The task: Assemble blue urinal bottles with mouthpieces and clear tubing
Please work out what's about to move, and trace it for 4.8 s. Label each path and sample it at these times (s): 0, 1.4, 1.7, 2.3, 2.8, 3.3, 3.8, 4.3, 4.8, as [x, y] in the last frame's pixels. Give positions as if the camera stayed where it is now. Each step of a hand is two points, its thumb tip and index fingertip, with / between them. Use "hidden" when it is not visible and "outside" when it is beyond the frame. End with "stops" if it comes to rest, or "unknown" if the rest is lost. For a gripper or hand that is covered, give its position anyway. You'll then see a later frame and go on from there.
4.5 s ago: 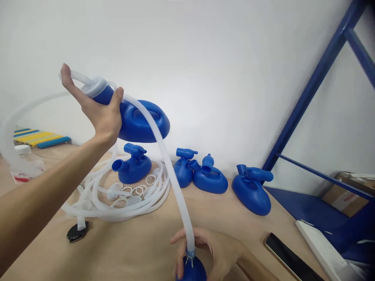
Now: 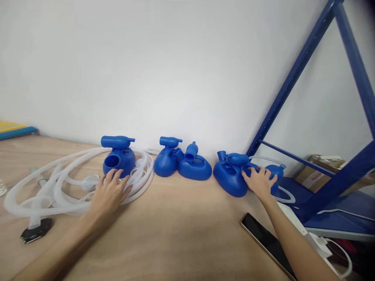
blue urinal bottle: [230, 179] [203, 227] [195, 224] [182, 219] [181, 220] [182, 222] [182, 221] [179, 221] [178, 220]
blue mouthpiece: [238, 159] [213, 193] [204, 191] [191, 187] [191, 188] [193, 189] [192, 188] [186, 184] [181, 179]
white plastic ring: hidden [117, 184] [118, 181] [147, 193] [146, 198] [145, 193] [143, 188] stops
white plastic ring: hidden hidden hidden hidden hidden hidden hidden [120, 184] [123, 173]
left hand: [129, 184]/[128, 176] [112, 191]/[115, 189] [117, 182]/[116, 185] [147, 205]/[153, 181] [148, 213]/[158, 189] [171, 204]/[177, 192] [127, 182]/[125, 189] [114, 186]/[116, 184] [126, 173]/[125, 170]
right hand: [244, 172]/[248, 171] [215, 223]/[213, 214] unknown

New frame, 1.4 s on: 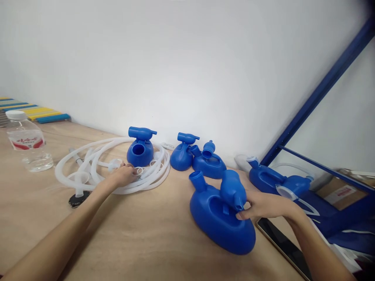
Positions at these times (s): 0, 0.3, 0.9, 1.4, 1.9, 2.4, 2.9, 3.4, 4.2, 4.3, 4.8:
blue urinal bottle: [221, 220] [213, 216] [201, 209] [201, 210] [202, 212] [203, 211] stops
blue mouthpiece: [233, 190] [224, 187] [210, 182] [211, 183] [212, 184] [212, 183] [206, 179] [201, 173] [212, 172] [214, 171] [218, 172]
white plastic ring: [138, 171] [141, 169] [173, 180] [173, 185] [170, 181] [167, 177] stops
white plastic ring: hidden hidden hidden hidden hidden hidden [141, 172] [148, 161] [202, 158] [203, 158] [205, 163]
left hand: [135, 176]/[137, 176] [141, 169]/[139, 172] [174, 191]/[178, 170] [175, 198]/[182, 178] [198, 192]/[200, 183] [151, 170]/[148, 176] [137, 172]/[138, 171] [152, 161]/[149, 159] [206, 162]/[204, 149] [207, 164]/[206, 152] [208, 172]/[208, 153]

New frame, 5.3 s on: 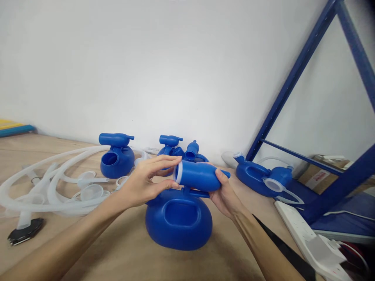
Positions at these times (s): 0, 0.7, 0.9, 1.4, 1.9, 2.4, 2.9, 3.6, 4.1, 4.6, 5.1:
blue mouthpiece: [200, 176] [192, 174] [184, 178] [193, 175] [193, 174] [193, 185] [213, 146] [205, 147] [205, 146] [208, 146] [174, 160]
white plastic ring: [179, 173] [171, 166] [163, 172] [173, 169] [171, 168] hidden hidden hidden hidden hidden hidden
translucent cap with strap: [92, 194] [90, 190] [97, 188] [149, 155] [167, 168] [161, 177] [190, 132] [188, 131] [187, 130] [187, 134] [149, 154]
clear corrugated tube with cap: hidden hidden [88, 169] [104, 165] [130, 159] hidden hidden hidden hidden hidden hidden
left hand: [179, 183]/[186, 159] [105, 183]/[88, 178] [104, 186]/[94, 183] [154, 151]/[144, 153] [171, 148]/[181, 148] [173, 153]/[189, 157] [169, 137]/[172, 129] [182, 157]/[182, 155] [181, 158]/[187, 151] [170, 152]/[174, 147] [158, 170]/[162, 145]
right hand: [212, 164]/[200, 159] [199, 171]/[195, 158] [191, 178]/[189, 164] [208, 170]/[196, 161] [211, 171]/[199, 160] [198, 199]/[196, 167] [233, 135]/[210, 135] [222, 141]/[197, 143] [226, 141]/[202, 137] [229, 138]/[209, 135] [186, 159]/[177, 151]

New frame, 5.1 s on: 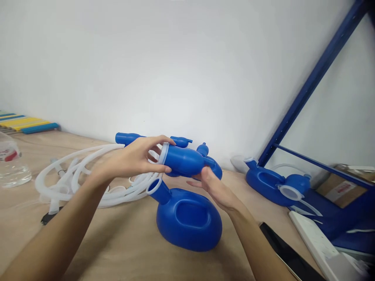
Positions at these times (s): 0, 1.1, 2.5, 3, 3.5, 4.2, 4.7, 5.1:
blue urinal bottle: [189, 219] [197, 218] [201, 219] [201, 219] [200, 218] [201, 219] stops
blue mouthpiece: [185, 161] [176, 181] stops
translucent cap with strap: [163, 155] [157, 185] stops
clear corrugated tube with cap: hidden hidden hidden hidden hidden [133, 167] [129, 165] [127, 173]
left hand: [173, 169]/[176, 146] [128, 165]/[122, 171] [142, 173]/[144, 163] [142, 175]/[144, 168] [146, 168]/[146, 164] [178, 171]/[180, 184] [173, 169]/[173, 180] [181, 188]/[168, 183]
right hand: [200, 161]/[189, 152] [190, 214]/[184, 189] [189, 212]/[184, 191] [189, 212]/[184, 191] [189, 212]/[186, 193] [188, 211]/[188, 198] stops

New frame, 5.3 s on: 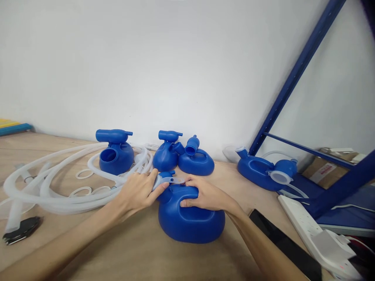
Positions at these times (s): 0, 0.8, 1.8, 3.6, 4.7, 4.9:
blue urinal bottle: [192, 216] [189, 219] [189, 220] [215, 242] [217, 220] [217, 220]
clear corrugated tube with cap: [105, 175] hidden [108, 161] hidden [32, 71] [64, 87]
right hand: [178, 206]/[181, 196] [178, 211]/[174, 175] [174, 199]/[170, 202] [203, 252]/[173, 229] [159, 131]/[158, 137] [175, 111]/[174, 121]

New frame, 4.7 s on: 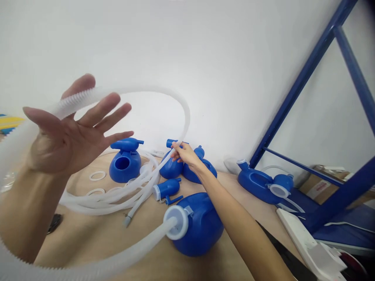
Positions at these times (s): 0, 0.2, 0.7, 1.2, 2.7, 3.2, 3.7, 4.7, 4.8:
blue mouthpiece: [168, 188] [168, 188] [168, 188] [168, 188] [168, 188] [167, 179] [174, 155] [179, 161] [181, 162]
translucent cap with strap: [156, 192] [156, 192] [156, 192] [156, 192] [156, 192] hidden hidden [162, 160] [163, 162]
clear corrugated tube with cap: [94, 95] [110, 106] [149, 95] [149, 146] [152, 149] [162, 147] [152, 152] [142, 172] [144, 176]
left hand: [47, 107]/[86, 80] [117, 130]/[112, 92] [155, 185]/[157, 178] [162, 168]/[155, 177] [180, 176]/[178, 159] [165, 183]/[168, 165] [163, 157]/[167, 145] [175, 163]/[174, 151] [178, 167]/[178, 152]
right hand: [171, 141]/[170, 146] [189, 126]/[186, 134] [223, 112]/[219, 122] [203, 138]/[204, 136] [194, 165]/[191, 154] [210, 157]/[210, 155] [212, 160]/[204, 153] [213, 158]/[206, 158] [212, 155]/[209, 162]

